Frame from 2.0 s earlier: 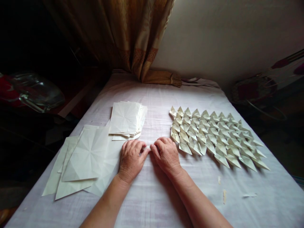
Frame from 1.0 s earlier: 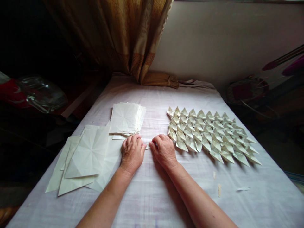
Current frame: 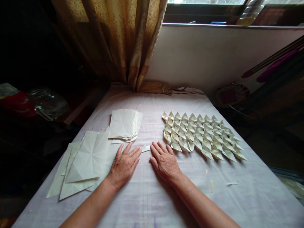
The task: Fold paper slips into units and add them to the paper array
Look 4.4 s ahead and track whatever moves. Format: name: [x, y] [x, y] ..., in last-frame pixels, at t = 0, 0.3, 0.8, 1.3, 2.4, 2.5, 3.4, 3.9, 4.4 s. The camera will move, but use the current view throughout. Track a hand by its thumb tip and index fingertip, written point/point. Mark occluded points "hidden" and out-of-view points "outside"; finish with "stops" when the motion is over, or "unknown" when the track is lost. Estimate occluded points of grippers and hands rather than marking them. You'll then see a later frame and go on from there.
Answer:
left hand: [139, 158]/[144, 150] [148, 156]/[147, 147] [143, 156]/[144, 148] [142, 161]/[144, 152] [140, 153]/[140, 149] [140, 153]/[140, 149] [144, 155]/[147, 152] [145, 157]/[149, 156] [145, 157]/[149, 157]
right hand: [151, 157]/[150, 146] [150, 157]/[149, 146] [147, 159]/[146, 147] [149, 158]/[148, 148] [151, 159]/[149, 149] [152, 158]/[150, 148] [150, 152]/[152, 155] stops

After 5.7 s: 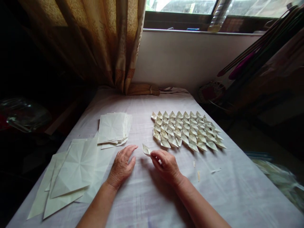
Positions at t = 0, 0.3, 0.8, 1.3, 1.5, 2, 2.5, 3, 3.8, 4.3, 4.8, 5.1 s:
small folded paper boat unit: [147, 151] [158, 143] [172, 107] [168, 110] stops
left hand: [133, 157]/[138, 147] [134, 156]/[138, 149] [134, 155]/[139, 154] stops
right hand: [153, 156]/[150, 157] [164, 149]/[160, 149] [175, 110]/[174, 109] [170, 111]/[169, 111] [171, 111]/[169, 112] [174, 107]/[172, 107] [171, 113]/[170, 113] [170, 112]/[170, 114] [173, 108]/[172, 110] [162, 115]/[159, 117] [166, 112]/[164, 111] [171, 107]/[171, 107]

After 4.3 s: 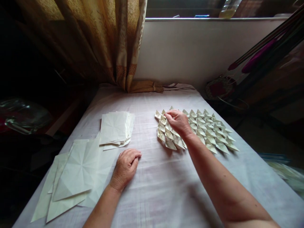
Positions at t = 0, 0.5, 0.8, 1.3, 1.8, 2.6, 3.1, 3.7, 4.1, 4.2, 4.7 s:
left hand: [136, 157]/[141, 156] [136, 157]/[141, 156] [136, 156]/[141, 155] [136, 155]/[141, 154] [136, 155]/[141, 154] [136, 155]/[141, 154] [135, 155]/[141, 155] [118, 142]/[120, 137] [123, 139]/[121, 132] stops
right hand: [166, 114]/[163, 116] [170, 110]/[168, 109] [175, 105]/[175, 105] [174, 107]/[174, 106] [174, 108]/[174, 108] [176, 106]/[175, 106] [167, 103]/[167, 104] [144, 150]/[140, 151] stops

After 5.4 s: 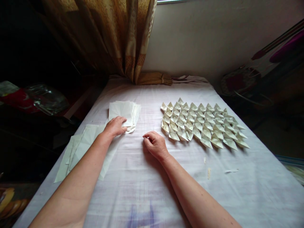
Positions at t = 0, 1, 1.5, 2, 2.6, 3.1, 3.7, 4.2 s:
creased square paper slip: [121, 113] [120, 116] [137, 140] [142, 151] [144, 158] [147, 157] stops
left hand: [125, 128]/[126, 121] [122, 123]/[123, 123] [138, 161]/[142, 157] [130, 166]/[137, 165] [135, 155]/[135, 158] [147, 167]/[150, 156] [150, 173]/[151, 154] unknown
right hand: [146, 138]/[142, 138] [148, 138]/[145, 130] [149, 155]/[143, 153] [155, 162]/[155, 168] [156, 152]/[157, 157] [156, 151]/[157, 156] [156, 150]/[157, 154] [158, 150]/[160, 140]

